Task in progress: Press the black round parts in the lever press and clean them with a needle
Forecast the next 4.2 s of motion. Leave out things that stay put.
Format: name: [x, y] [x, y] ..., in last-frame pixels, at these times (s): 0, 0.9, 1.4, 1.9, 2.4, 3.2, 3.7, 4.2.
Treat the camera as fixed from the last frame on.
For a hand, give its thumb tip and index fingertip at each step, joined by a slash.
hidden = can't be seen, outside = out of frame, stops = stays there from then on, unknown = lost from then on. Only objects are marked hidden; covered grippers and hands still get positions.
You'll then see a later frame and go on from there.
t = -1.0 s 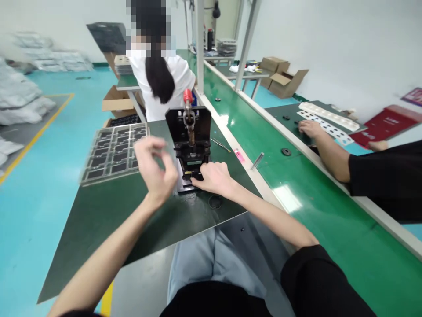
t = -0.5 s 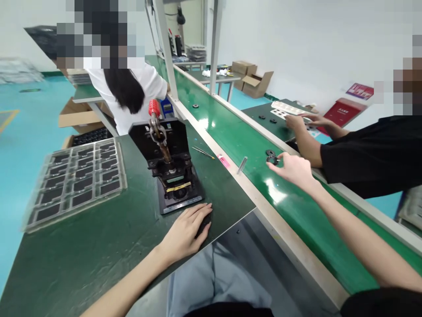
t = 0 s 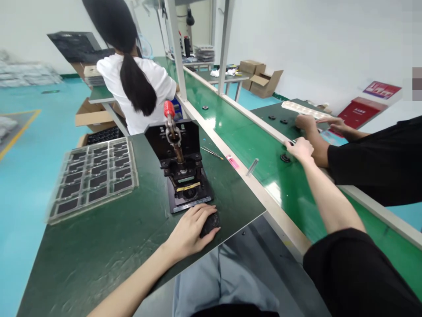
black round part: [286, 156] [289, 146] stops
black round part: [211, 223] [217, 232] [212, 235] [207, 233] [209, 228] stops
short thin needle strip: hidden hidden hidden hidden hidden [213, 217] [212, 218] [223, 195]
left hand: [217, 228]/[218, 213] [216, 245]/[221, 235] [216, 248]/[222, 229] [212, 253]/[216, 223] [216, 245]/[212, 217] [218, 241]/[207, 212] stops

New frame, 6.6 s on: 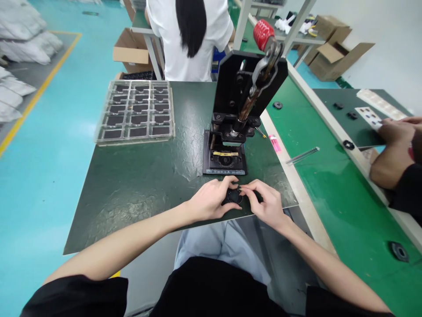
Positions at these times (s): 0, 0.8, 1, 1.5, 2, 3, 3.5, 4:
red-handled press lever: [264, 35] [264, 35] [264, 35] [264, 35] [261, 32] outside [269, 23] [269, 23]
black round part: [233, 195] [235, 195] [233, 183] [226, 159] [228, 159] [228, 159] hidden hidden
short thin needle strip: [241, 188] [296, 170] [308, 196] [306, 200] hidden hidden hidden hidden
left hand: [242, 209]/[238, 184] [242, 211]/[235, 186] [238, 194]/[231, 170] [229, 167]/[218, 150] [250, 5]/[241, 34] outside/[290, 23] [195, 133]/[205, 139] [218, 171]/[226, 177]
right hand: [246, 189]/[243, 195] [299, 170]/[288, 178] [326, 184]/[311, 193] [316, 191]/[300, 196] [311, 195]/[296, 196] [252, 176]/[253, 178] [220, 158]/[233, 156] [220, 158]/[233, 159]

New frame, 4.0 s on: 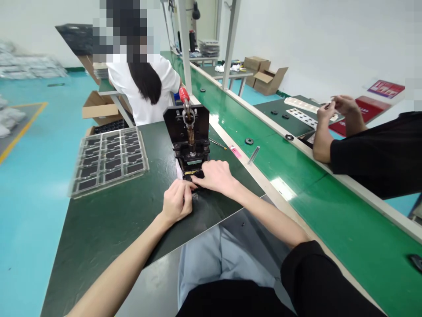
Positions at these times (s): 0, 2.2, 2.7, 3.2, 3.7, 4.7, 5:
black round part: [249, 141] [249, 141] [238, 162] [224, 189] [223, 187] [217, 191] [220, 191]
left hand: [188, 188]/[196, 191] [206, 200]/[208, 202] [207, 201]/[209, 201] [211, 206]/[218, 190] [211, 207]/[220, 197] [209, 208]/[215, 204] [208, 208]/[215, 203]
right hand: [191, 177]/[204, 175] [296, 142]/[302, 141] [265, 154]/[267, 156] [213, 188]/[215, 192] [245, 182]/[241, 190] [264, 135]/[255, 141] [263, 139]/[258, 147]

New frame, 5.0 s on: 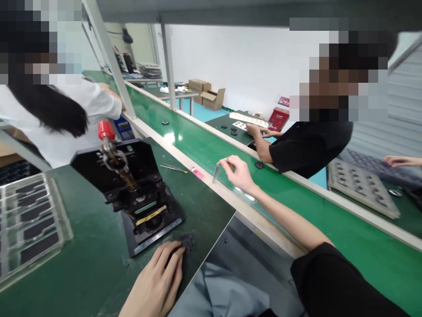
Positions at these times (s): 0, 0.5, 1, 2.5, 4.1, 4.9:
black round part: [187, 243] [185, 242] [184, 241] [196, 245] [192, 243] hidden
long thin needle strip: hidden [232, 167] [245, 161] [174, 201] [174, 200] hidden
left hand: [179, 266]/[186, 251] [177, 269]/[186, 255] [178, 269]/[187, 255] [192, 269]/[194, 250] [189, 262]/[188, 243] unknown
right hand: [221, 161]/[218, 168] [216, 173]/[217, 178] [232, 164]/[227, 171] [155, 214]/[161, 228] [157, 216]/[159, 223] unknown

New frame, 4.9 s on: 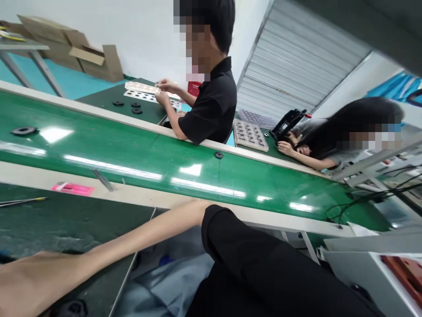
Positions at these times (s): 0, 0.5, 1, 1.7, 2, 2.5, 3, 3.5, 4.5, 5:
long thin needle strip: hidden hidden hidden [111, 246] [110, 251] [112, 265] [102, 278] [71, 276] [89, 280] [91, 281]

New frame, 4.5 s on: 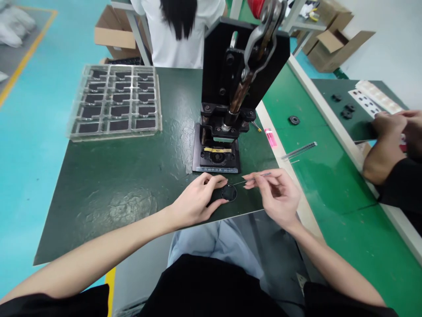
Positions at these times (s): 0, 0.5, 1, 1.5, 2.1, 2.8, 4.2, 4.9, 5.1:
red-handled press lever: [258, 6] [258, 6] [258, 6] [258, 6] [258, 6] [258, 6] [258, 6] [250, 109] [266, 108]
black round part: [228, 192] [227, 192] [228, 189] [230, 189] [228, 174] [221, 152] [221, 157] stops
black round part: [294, 120] [294, 120] [294, 120] [294, 120] [294, 120] [294, 120] [263, 187] stops
long thin needle strip: [249, 180] [248, 181] [232, 184] [272, 186] [320, 188] [306, 180] stops
left hand: [226, 200]/[227, 184] [225, 200]/[228, 183] [223, 193]/[225, 178] [225, 193]/[222, 182] [222, 181]/[215, 166] [217, 158]/[209, 146] outside [262, 130]/[250, 138] [282, 103]/[267, 114]
right hand: [258, 176]/[261, 179] [254, 180]/[256, 181] [231, 183]/[231, 188] [236, 179]/[240, 189] [304, 192]/[300, 199] [336, 171]/[331, 168] [268, 206]/[262, 198] [268, 211]/[258, 207] [266, 211]/[255, 206]

